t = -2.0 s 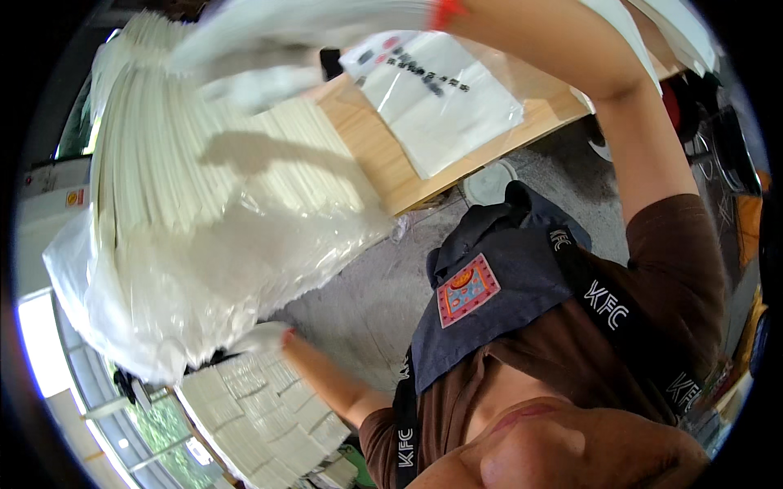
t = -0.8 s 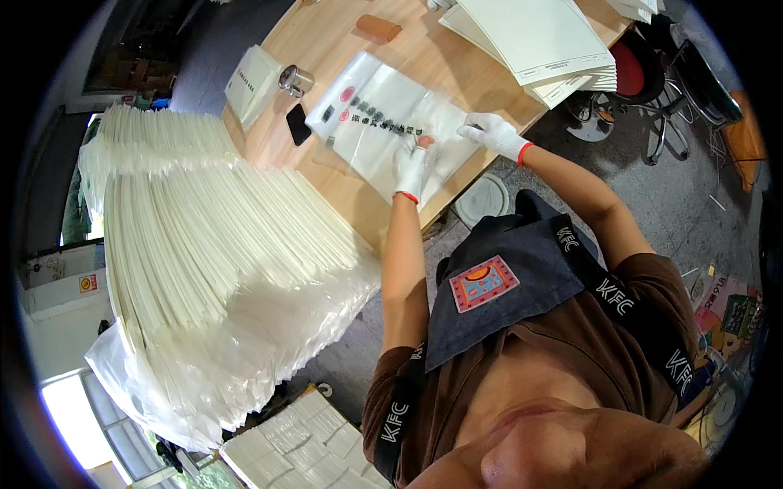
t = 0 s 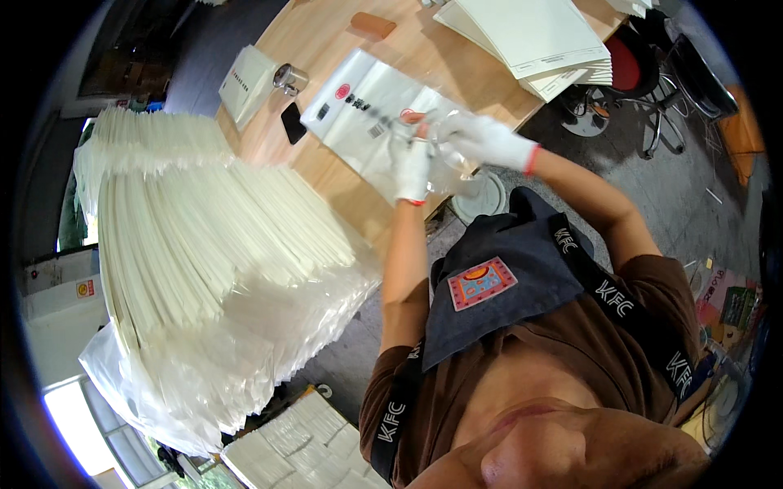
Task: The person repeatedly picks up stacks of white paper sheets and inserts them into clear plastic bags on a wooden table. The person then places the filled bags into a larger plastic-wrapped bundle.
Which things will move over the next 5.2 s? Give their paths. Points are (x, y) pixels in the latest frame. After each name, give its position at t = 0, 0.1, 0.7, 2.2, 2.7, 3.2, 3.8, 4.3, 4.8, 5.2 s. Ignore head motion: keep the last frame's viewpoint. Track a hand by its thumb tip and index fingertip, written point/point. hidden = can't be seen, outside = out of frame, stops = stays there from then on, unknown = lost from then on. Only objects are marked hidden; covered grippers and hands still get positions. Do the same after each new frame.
clear printed plastic bag: (410, 137) (418, 133) (383, 112) (373, 133) (367, 121) (398, 155) (409, 164) (403, 146) (141, 345) hidden
stack of white paper sheets: (533, 27) (533, 27) (533, 27) (441, 113) (422, 137) (400, 170) (407, 160) (400, 142) (103, 316) hidden
left hand: (427, 130)/(424, 121) (482, 149)/(489, 139) (428, 137)/(430, 132) (346, 129)/(343, 100) (462, 176)/(461, 158) (468, 198)/(463, 187) (438, 253)/(432, 252) (406, 211)/(408, 216) (130, 472)/(118, 446) (241, 409)/(230, 404)
right hand: (453, 138)/(453, 127) (439, 154)/(438, 142) (510, 93)/(500, 73) (518, 142)/(518, 129) (448, 129)/(445, 120) (487, 154)/(482, 137) (511, 188)/(526, 186) (486, 153)/(488, 162) (156, 154)/(174, 173) (146, 228)/(190, 233)

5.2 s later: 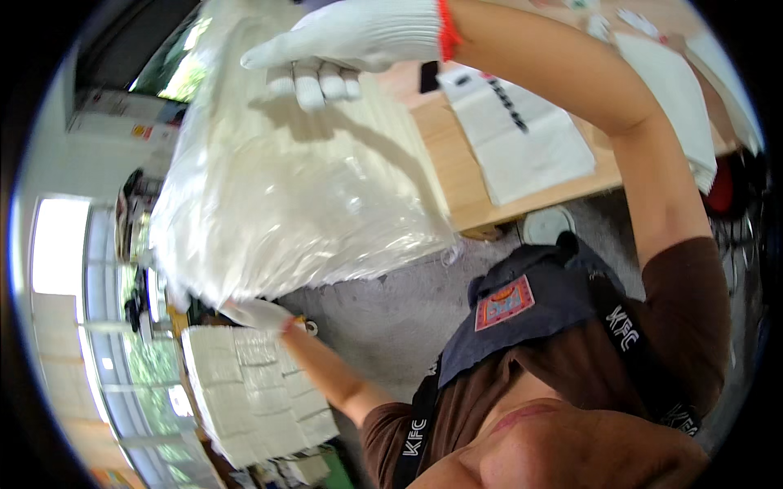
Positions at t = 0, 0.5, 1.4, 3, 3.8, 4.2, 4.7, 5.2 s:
clear printed plastic bag: (516, 130) (516, 130) (517, 119) (523, 138) (490, 107) (498, 138) (510, 176) (520, 165)
stack of white paper sheets: (679, 98) (679, 98) (679, 98) (620, 159) (568, 175) (519, 160) (517, 195) (517, 155)
left hand: (227, 298)/(219, 290) (528, 171)/(524, 163) (484, 94)/(484, 89) (592, 206)/(581, 170) (536, 211)/(543, 198) (545, 173)/(551, 163) (474, 253)/(468, 258) (478, 274)/(472, 275)
right hand: (250, 71)/(289, 100) (572, 162)/(564, 177) (554, 164)/(560, 159) (622, 178)/(620, 165) (575, 171)/(578, 172) (544, 196)/(545, 164) (588, 242)/(595, 240) (596, 257)/(604, 261)

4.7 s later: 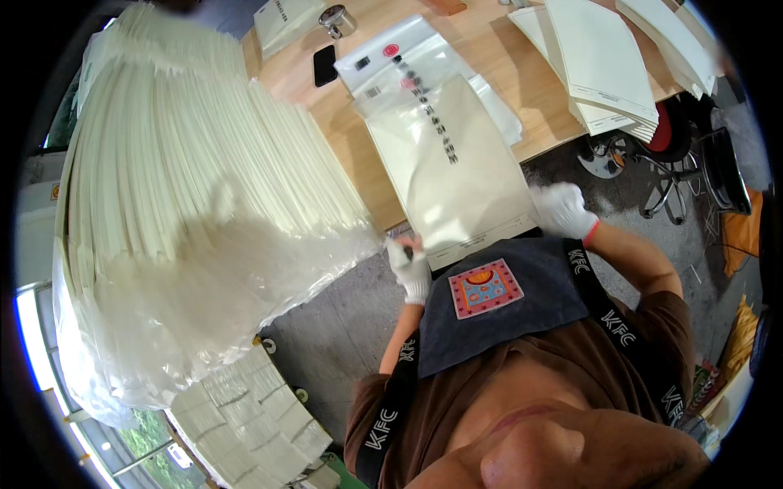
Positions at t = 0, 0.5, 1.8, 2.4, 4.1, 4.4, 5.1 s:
stack of white paper sheets: (453, 171) (446, 129) hidden hidden hidden hidden hidden
clear printed plastic bag: (391, 49) (391, 49) (391, 49) (391, 49) (451, 90) (417, 98) (418, 89)
stack of white paper sheets: (599, 55) (599, 55) (599, 55) (599, 55) (592, 76) (546, 129) (510, 115)
left hand: (419, 239)/(414, 246) (426, 257)/(420, 260) (223, 341)/(217, 328) (457, 137)/(454, 140) (531, 96)/(537, 102) (488, 127)/(497, 117) (400, 67)/(404, 52)
right hand: (535, 208)/(542, 204) (545, 219)/(554, 222) (219, 62)/(257, 100) (512, 169)/(505, 182) (557, 124)/(568, 120) (593, 139)/(579, 133) (566, 162)/(567, 152)

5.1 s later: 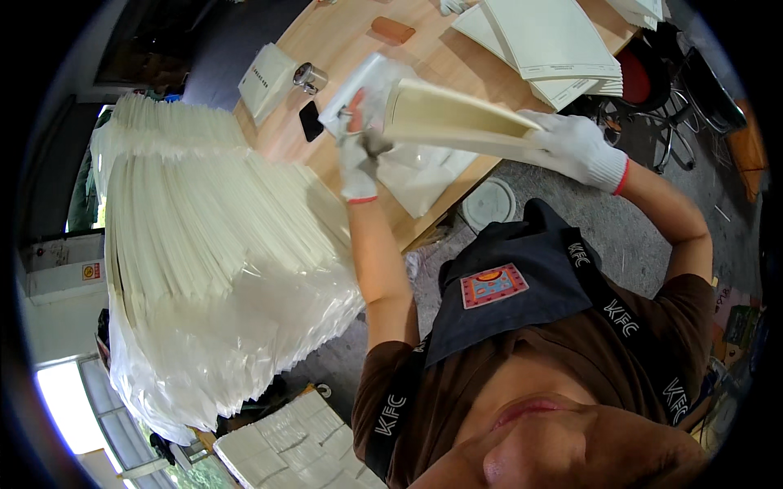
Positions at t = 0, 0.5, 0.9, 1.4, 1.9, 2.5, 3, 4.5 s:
clear printed plastic bag: (389, 122) (394, 146) (379, 130) (385, 135) (427, 146) (447, 184) (442, 160) hidden
stack of white paper sheets: (465, 122) (483, 169) (471, 139) (464, 146) (433, 155) (445, 181) (435, 149) hidden
left hand: (358, 110)/(361, 94) (448, 208)/(449, 200) (344, 133)/(334, 123) (444, 221)/(452, 209) (458, 175)/(458, 171) (437, 271)/(434, 268) (452, 272)/(447, 264) (424, 267)/(422, 262)
right hand: (535, 148)/(534, 138) (495, 150)/(487, 158) (516, 158)/(519, 151) (462, 119)/(453, 122) (486, 204)/(477, 187) (538, 219)/(546, 210) (560, 204)/(565, 204) (389, 113)/(411, 130)

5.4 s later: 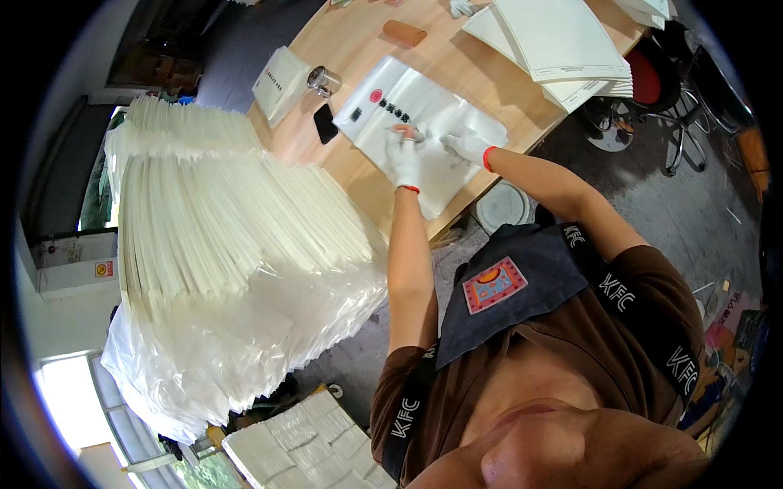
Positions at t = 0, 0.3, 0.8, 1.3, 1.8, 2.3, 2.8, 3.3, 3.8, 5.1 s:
clear printed plastic bag: (418, 132) (421, 132) (432, 124) (420, 121) (425, 134) (395, 136) (393, 136) (413, 165) (424, 183) (141, 322)
stack of white paper sheets: (560, 37) (560, 37) (560, 37) (553, 32) (533, 121) (464, 126) (452, 135) (434, 171) (441, 179) (110, 320)
left hand: (409, 126)/(408, 125) (394, 118)/(392, 115) (461, 141)/(458, 132) (492, 101)/(498, 99) (526, 162)/(504, 125) (366, 131)/(369, 106) (487, 167)/(495, 153) (501, 214)/(499, 209) (452, 269)/(448, 271) (143, 418)/(130, 415)
right hand: (440, 140)/(444, 151) (474, 138)/(485, 146) (484, 135)/(487, 136) (542, 78)/(547, 73) (538, 132)/(536, 124) (531, 160)/(532, 147) (472, 142)/(478, 134) (512, 162)/(512, 144) (545, 213)/(552, 210) (107, 270)/(127, 271)

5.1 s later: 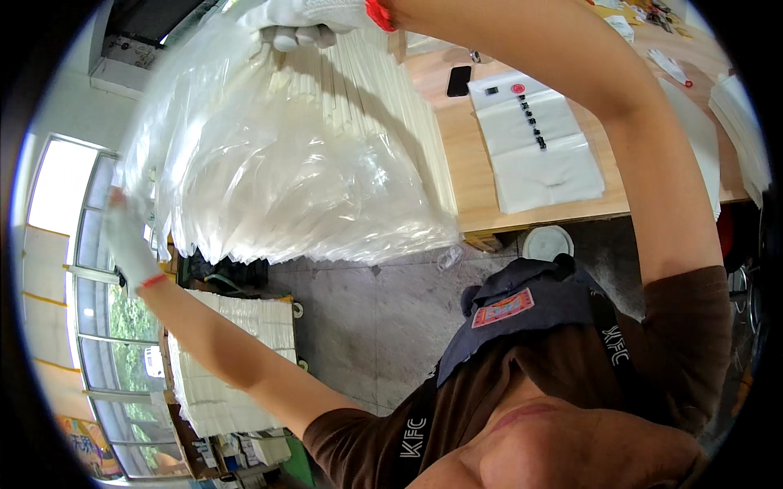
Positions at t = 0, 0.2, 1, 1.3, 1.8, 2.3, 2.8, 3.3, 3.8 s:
clear printed plastic bag: (536, 141) (536, 141) (536, 141) (542, 139) (569, 152) (534, 141) (530, 145) (540, 158) (523, 132)
stack of white paper sheets: (695, 141) (695, 141) (695, 141) (695, 141) (695, 141) (699, 155) (652, 183) (638, 183) (596, 185)
left hand: (130, 205)/(119, 195) (229, 254)/(220, 254) (553, 175)/(550, 177) (536, 129)/(537, 132) (601, 215)/(610, 208) (581, 171)/(584, 166) (595, 179)/(599, 175) (585, 194)/(589, 169) (541, 215)/(542, 198)
right hand: (242, 26)/(262, 42) (345, 15)/(356, 41) (593, 208)/(585, 220) (551, 156)/(551, 170) (585, 192)/(580, 193) (656, 170)/(661, 169) (621, 215)/(630, 212) (625, 211)/(626, 215) (585, 184)/(580, 177)

